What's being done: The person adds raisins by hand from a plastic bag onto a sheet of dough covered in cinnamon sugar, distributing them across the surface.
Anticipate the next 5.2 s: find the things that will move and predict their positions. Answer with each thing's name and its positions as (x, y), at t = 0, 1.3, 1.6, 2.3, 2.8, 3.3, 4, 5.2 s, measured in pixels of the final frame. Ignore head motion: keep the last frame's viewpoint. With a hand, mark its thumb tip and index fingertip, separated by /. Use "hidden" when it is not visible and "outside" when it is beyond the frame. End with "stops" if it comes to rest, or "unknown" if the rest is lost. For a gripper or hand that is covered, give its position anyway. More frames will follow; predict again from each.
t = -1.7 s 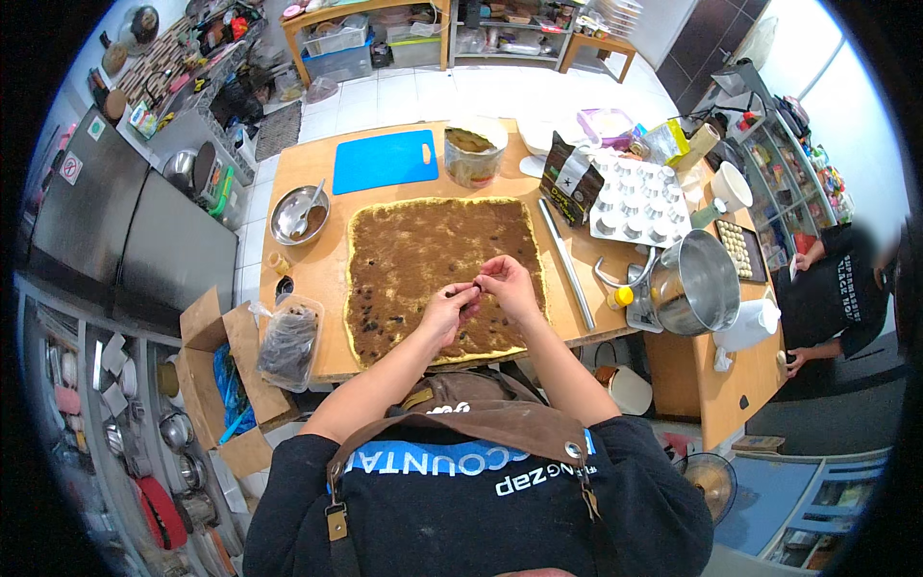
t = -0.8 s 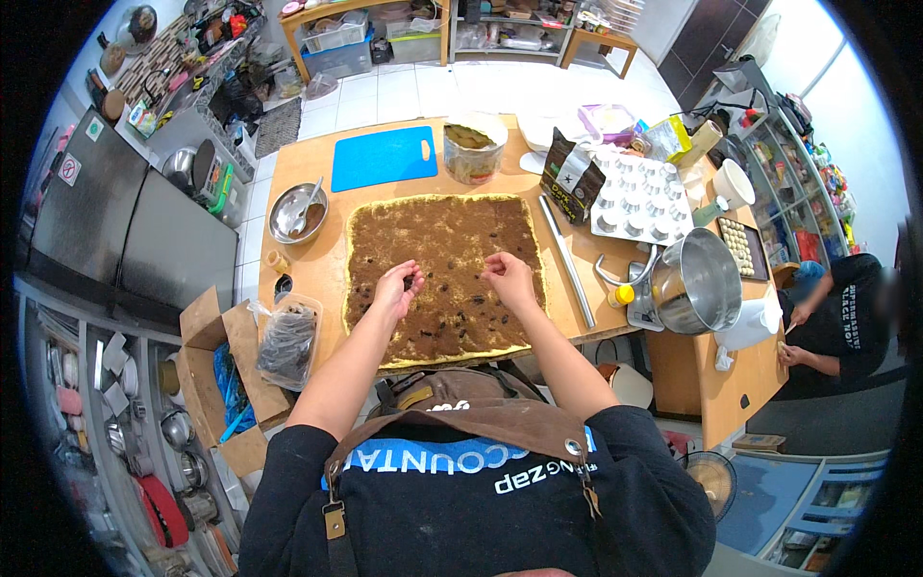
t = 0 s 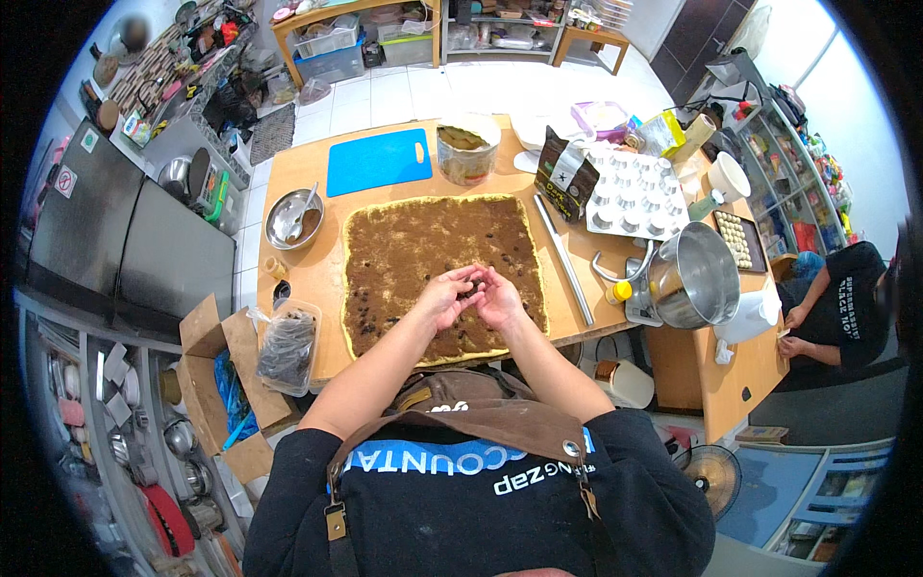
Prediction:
handful of raisins: (469, 291) (503, 269) (486, 250) (420, 214) (400, 269) (374, 300) hidden hidden
left hand: (471, 277)/(478, 268) (327, 303)/(357, 288) (290, 332)/(318, 313) (259, 339)/(274, 323) (307, 352)/(302, 329) (296, 326)/(294, 324) (302, 334)/(302, 322) (295, 318)/(295, 312)
right hand: (492, 267)/(477, 265) (498, 263)/(496, 262) (479, 251)/(476, 248) (417, 212)/(416, 204) (401, 277)/(395, 277) (372, 306)/(374, 296) (381, 334)/(382, 324) (392, 332)/(387, 333)

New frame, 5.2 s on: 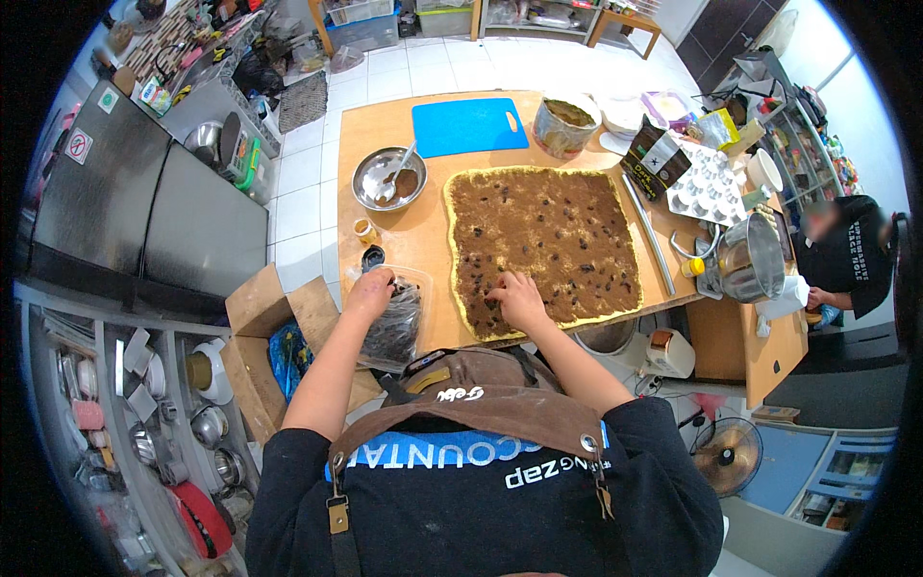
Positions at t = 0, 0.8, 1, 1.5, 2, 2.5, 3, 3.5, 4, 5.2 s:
handful of raisins: hidden hidden hidden (393, 273) (393, 274) (391, 274) (391, 275) (391, 274) (391, 273) (542, 283)
right hand: (505, 300)/(498, 301) (491, 290)/(478, 283) (493, 297)/(483, 296) (496, 287)/(482, 278) (499, 282)/(487, 274) (498, 281)/(488, 273) (488, 282)/(473, 272) (489, 279)/(476, 261) (498, 267)/(486, 257) (549, 274)/(542, 269)

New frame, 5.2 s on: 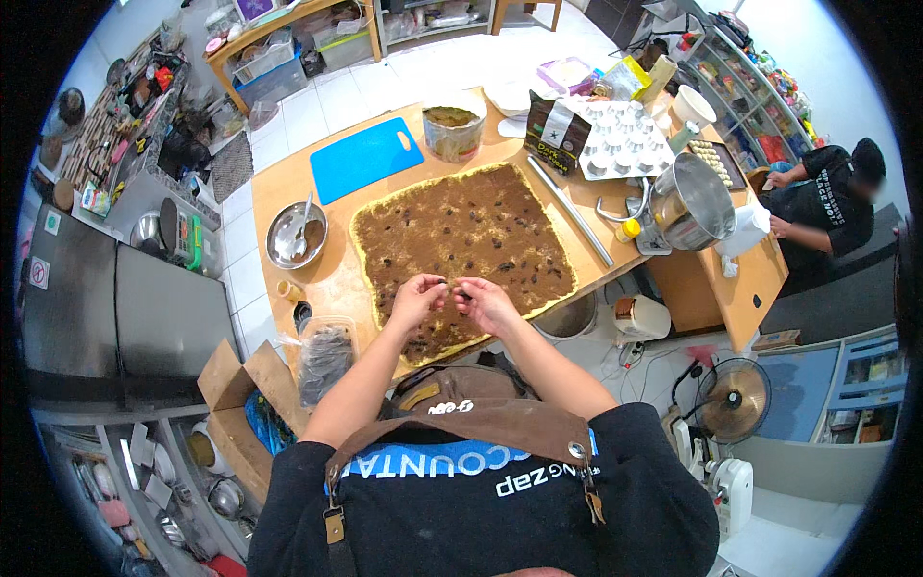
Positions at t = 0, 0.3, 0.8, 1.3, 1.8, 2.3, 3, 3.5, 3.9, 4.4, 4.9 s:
handful of raisins: (460, 294) (492, 288) (494, 282) (460, 262) (463, 258) (453, 266) (459, 275) (475, 306) (479, 317) (537, 291) hidden
left hand: (443, 285)/(443, 279) (419, 251)/(419, 247) (425, 234)/(414, 214) (446, 260)/(450, 256) (450, 260)/(455, 258) (446, 259)/(445, 256) (455, 274)/(453, 272) (446, 309)/(443, 304) (448, 323)/(444, 316) (429, 314)/(427, 301) (324, 343)/(323, 340)
right hand: (465, 284)/(458, 280) (486, 284)/(487, 278) (488, 279)/(488, 276) (455, 268)/(450, 253) (460, 264)/(460, 251) (458, 273)/(466, 265) (454, 282)/(461, 276) (466, 311)/(473, 307) (475, 324)/(478, 318) (535, 292)/(536, 285) (547, 269)/(545, 265)

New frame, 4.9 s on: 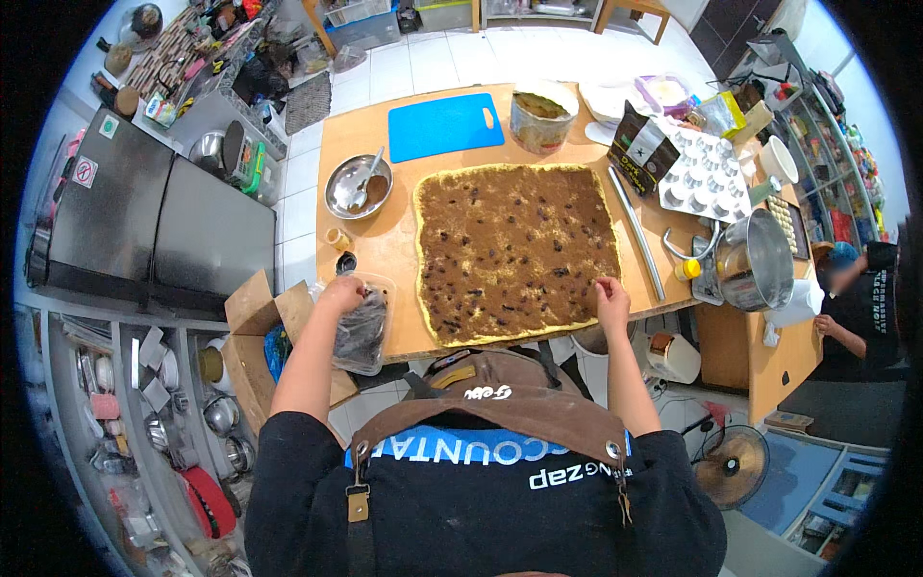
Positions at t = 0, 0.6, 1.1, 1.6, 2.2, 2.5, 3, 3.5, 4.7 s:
handful of raisins: hidden (375, 302) (369, 297) (441, 262) (592, 288) (581, 274) (552, 282) (610, 291) (617, 288)
left hand: (360, 298)/(360, 295) (374, 319)/(376, 293) (365, 302)/(369, 289) (451, 257)/(454, 248) (583, 256)/(599, 253) (544, 246)/(550, 245) (554, 264)/(566, 267) (564, 296)/(549, 298) (537, 309)/(528, 307)
right hand: (599, 285)/(598, 280) (612, 311)/(612, 307) (616, 330)/(616, 327) (571, 280)/(564, 277) (599, 269)/(592, 266) (595, 259)/(587, 256) (599, 256)/(595, 250) (602, 293)/(600, 289) (611, 288)/(607, 281)

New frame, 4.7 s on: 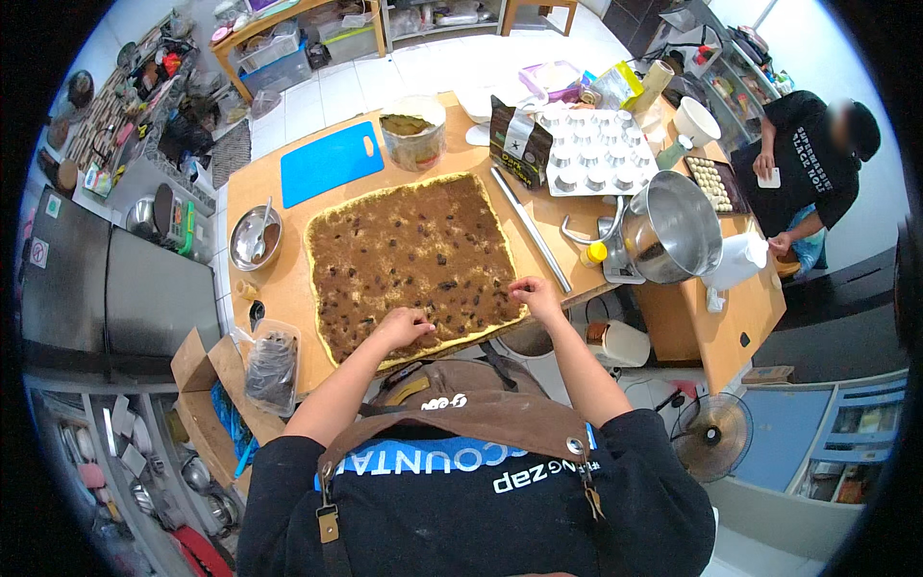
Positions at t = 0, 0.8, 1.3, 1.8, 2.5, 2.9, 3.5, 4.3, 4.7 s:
handful of raisins: (516, 290) (506, 246) (503, 256) (494, 241) hidden hidden hidden hidden hidden
handful of raisins: hidden hidden hidden hidden hidden hidden (292, 344) (292, 341) (287, 322)
left hand: (433, 327)/(426, 326) (472, 266)/(466, 272) (501, 254)/(509, 245) (369, 242)/(362, 217) (278, 356)/(278, 351) (294, 360)/(283, 350) (291, 356)/(289, 335) (292, 348)/(289, 341) (296, 318)/(296, 314)
right hand: (512, 291)/(508, 285) (500, 252)/(501, 243) (507, 241)/(493, 238) (491, 237)/(486, 232) (493, 191)/(493, 188) (484, 158)/(485, 147) (483, 202)/(488, 188) (479, 293)/(466, 286) (373, 306)/(364, 307)

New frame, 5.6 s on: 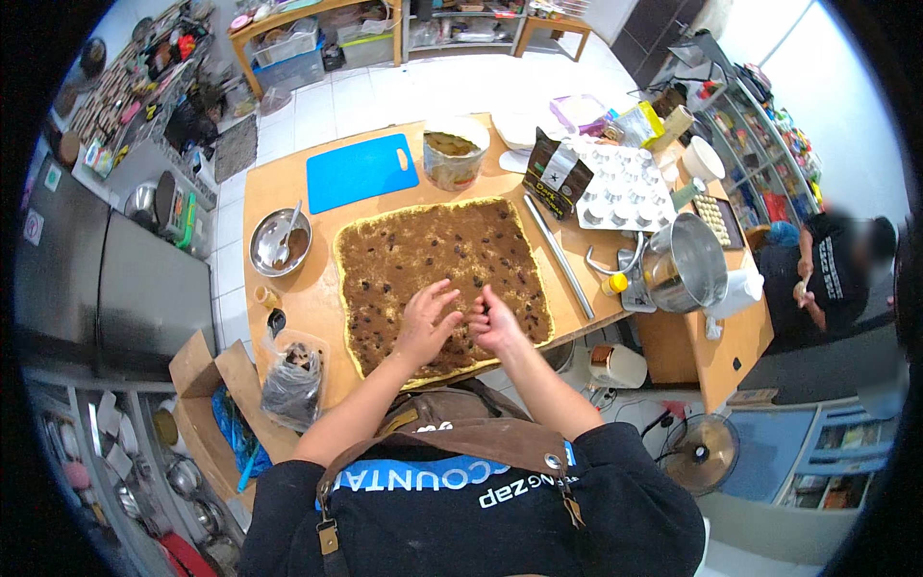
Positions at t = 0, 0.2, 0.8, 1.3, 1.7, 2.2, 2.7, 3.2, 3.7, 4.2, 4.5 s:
handful of raisins: (483, 307) (506, 258) (475, 260) (501, 205) (440, 208) (374, 227) (386, 231) hidden hidden hidden hidden
left hand: (457, 319)/(454, 297) (420, 313)/(414, 296) (347, 367)/(342, 356) (334, 374)/(329, 365) (300, 388)/(295, 379) (290, 384)/(287, 376) (315, 373)/(313, 359) (315, 371)/(314, 365) (314, 370)/(317, 359) (322, 381)/(320, 358) (323, 372)/(319, 357)
right hand: (485, 287)/(480, 297) (502, 253)/(499, 248) (472, 259)/(471, 259) (499, 210)/(494, 208) (447, 207)/(437, 206) (372, 226)/(372, 225) (379, 234)/(378, 231) (344, 218)/(343, 217) (390, 218)/(393, 215) (491, 286)/(490, 280) (521, 319)/(518, 315)

